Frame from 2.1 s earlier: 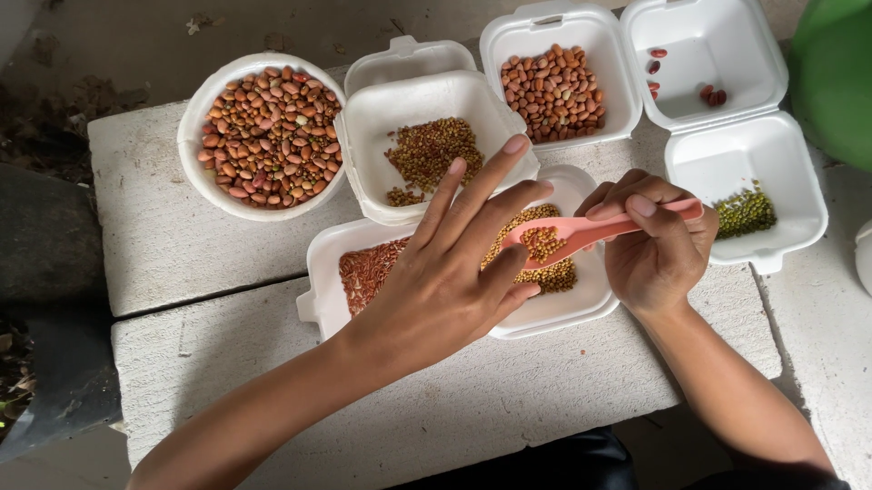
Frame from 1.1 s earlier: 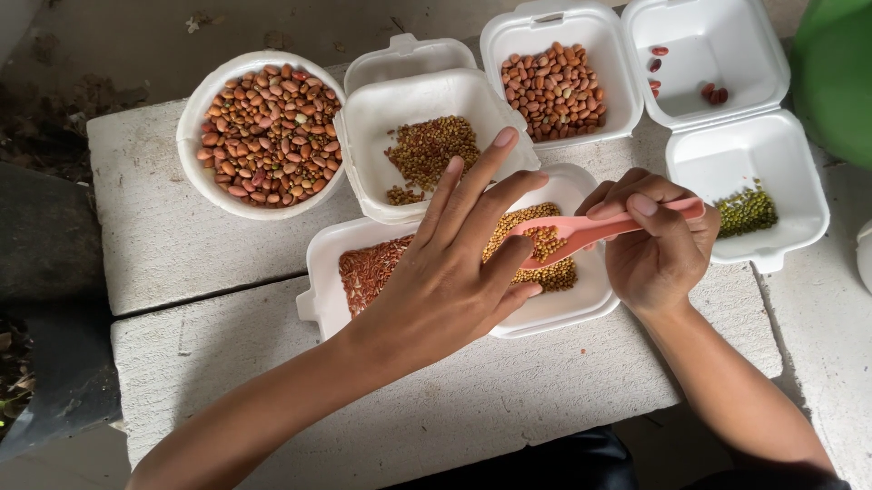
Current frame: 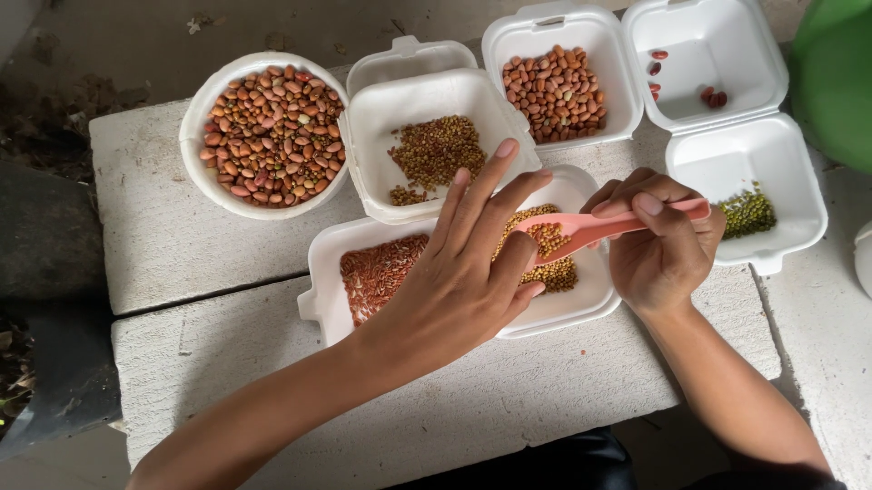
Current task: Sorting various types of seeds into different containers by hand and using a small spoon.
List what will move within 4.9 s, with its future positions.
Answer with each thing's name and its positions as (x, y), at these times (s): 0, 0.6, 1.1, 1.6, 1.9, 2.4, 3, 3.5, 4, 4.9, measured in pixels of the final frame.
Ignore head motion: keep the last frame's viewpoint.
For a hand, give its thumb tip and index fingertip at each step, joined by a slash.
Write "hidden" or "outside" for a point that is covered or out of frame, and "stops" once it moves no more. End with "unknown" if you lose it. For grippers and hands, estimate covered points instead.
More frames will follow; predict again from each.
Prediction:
left hand: (540, 274)/(512, 265) (544, 264)/(524, 260) (548, 265)/(524, 262) (543, 254)/(520, 250) (542, 245)/(520, 244) (542, 246)/(504, 260) (546, 248)/(516, 254) (539, 242)/(504, 262) (533, 239)/(501, 262) (539, 248)/(514, 257)

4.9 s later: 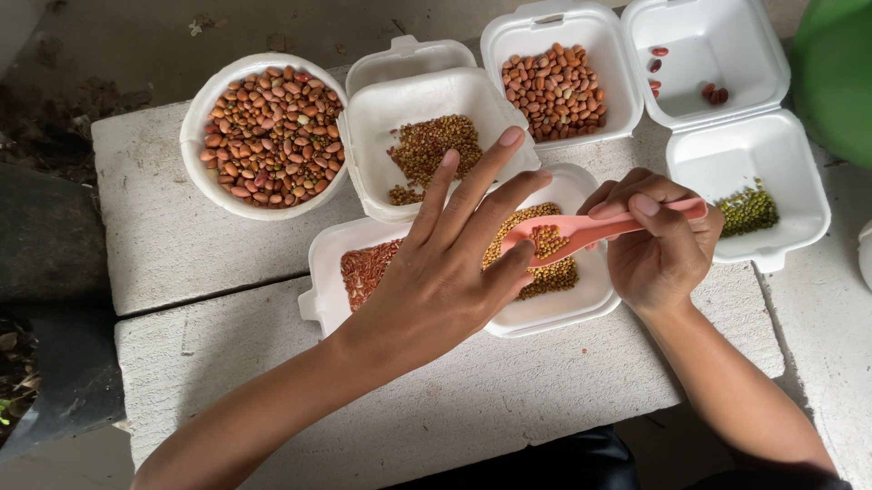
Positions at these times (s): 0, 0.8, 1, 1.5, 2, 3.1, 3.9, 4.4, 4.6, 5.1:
pink plastic spoon: (591, 227) (589, 229) (588, 229) (586, 230) (584, 227) (588, 232) (587, 232) (587, 231) (586, 231) (542, 253)
left hand: (539, 246)/(514, 256) (523, 252)/(521, 249) (527, 253)/(556, 211) (525, 263)/(497, 277) (523, 266)/(481, 277) (537, 261)/(519, 256) (544, 277)/(494, 279) (533, 304)/(484, 270) (521, 278)/(489, 266) (447, 317)/(437, 300)
right hand: (640, 207)/(614, 215) (638, 204)/(611, 212) (637, 204)/(610, 214) (632, 205)/(605, 215) (631, 204)/(606, 214) (637, 207)/(612, 217) (634, 209)/(609, 216) (634, 208)/(609, 215) (633, 209)/(608, 214) (577, 233)/(552, 232)

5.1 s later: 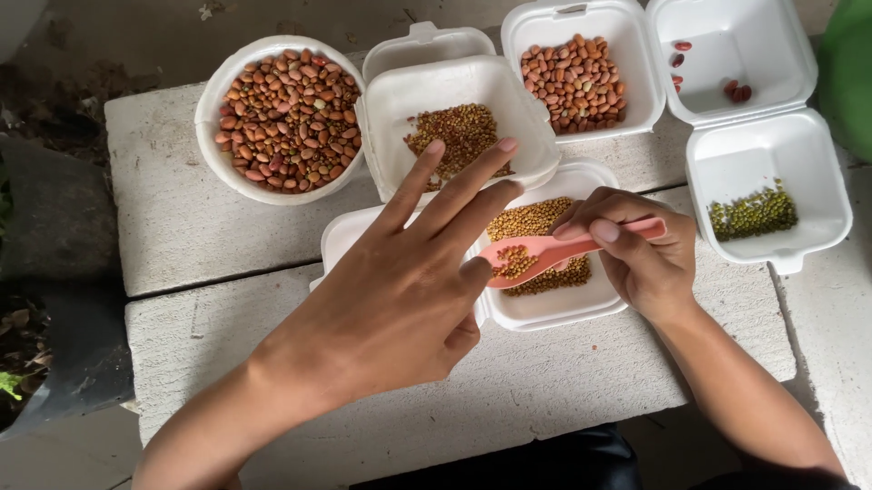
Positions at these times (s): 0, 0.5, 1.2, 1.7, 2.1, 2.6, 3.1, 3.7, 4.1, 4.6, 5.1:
pink plastic spoon: (560, 246) (579, 238) (589, 231) (588, 232) (588, 230) (586, 227) (588, 229) (577, 228) (559, 235) (551, 240) (601, 216)
left hand: (464, 307)/(454, 290) (492, 244)/(508, 250) (517, 231)/(509, 245) (529, 234)/(560, 191) (548, 248)/(541, 199) (524, 223)/(505, 245) (527, 230)/(505, 245) (527, 241)/(499, 250) (495, 245)/(458, 278) (472, 254)/(432, 298) (508, 250)/(515, 236)
right hand: (597, 227)/(570, 225) (626, 214)/(598, 217) (637, 205)/(608, 208) (634, 208)/(606, 210) (635, 205)/(614, 208) (635, 202)/(612, 204) (634, 202)/(606, 205) (622, 200)/(595, 204) (598, 211)/(571, 214) (587, 217)/(560, 218) (654, 195)/(628, 202)

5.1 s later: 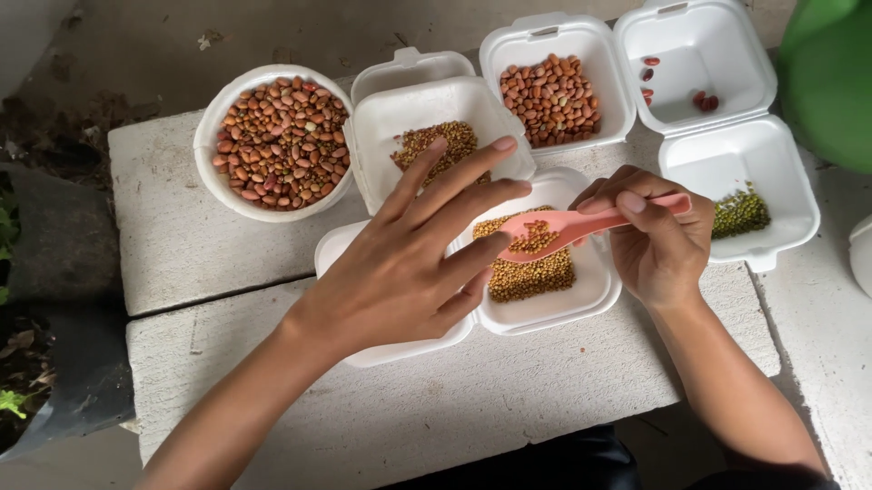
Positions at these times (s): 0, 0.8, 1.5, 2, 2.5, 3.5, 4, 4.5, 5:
left hand: (490, 255)/(496, 242) (515, 246)/(504, 243) (522, 254)/(512, 240) (526, 241)/(489, 261) (532, 250)/(497, 255) (535, 277)/(509, 264) (524, 266)/(513, 250) (529, 257)/(496, 269) (525, 275)/(527, 255)

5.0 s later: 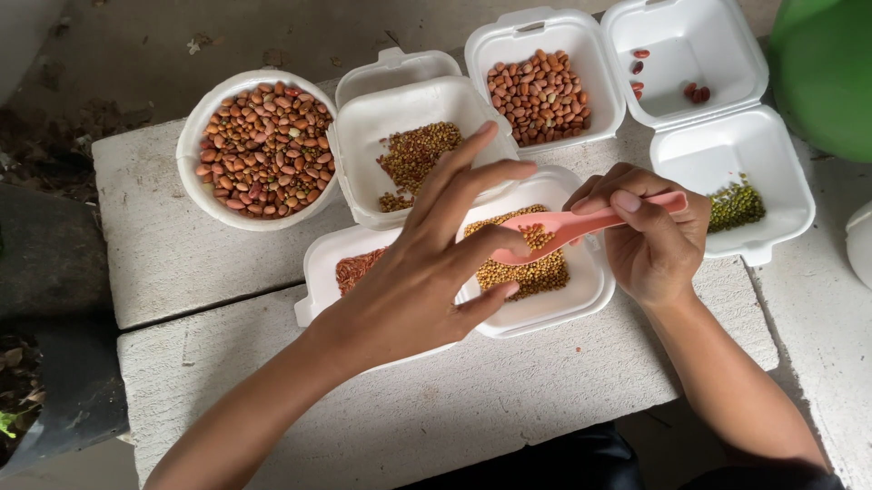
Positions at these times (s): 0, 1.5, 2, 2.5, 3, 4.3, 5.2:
left hand: (517, 278)/(516, 259) (437, 268)/(490, 255) (529, 271)/(526, 255) (534, 269)/(533, 250) (532, 289)/(544, 249) (520, 274)/(508, 267) (518, 259)/(514, 254)

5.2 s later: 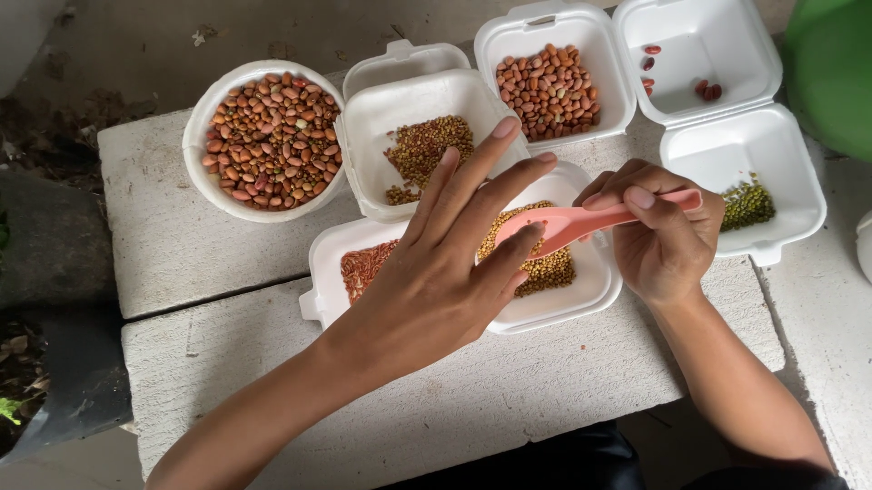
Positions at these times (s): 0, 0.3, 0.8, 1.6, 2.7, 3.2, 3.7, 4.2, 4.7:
left hand: (527, 252)/(524, 247) (529, 250)/(534, 240) (532, 274)/(530, 263) (527, 271)/(511, 256) (518, 247)/(542, 237) (529, 252)/(501, 266) (528, 260)/(538, 236) (534, 275)/(528, 266) (532, 259)/(521, 265)

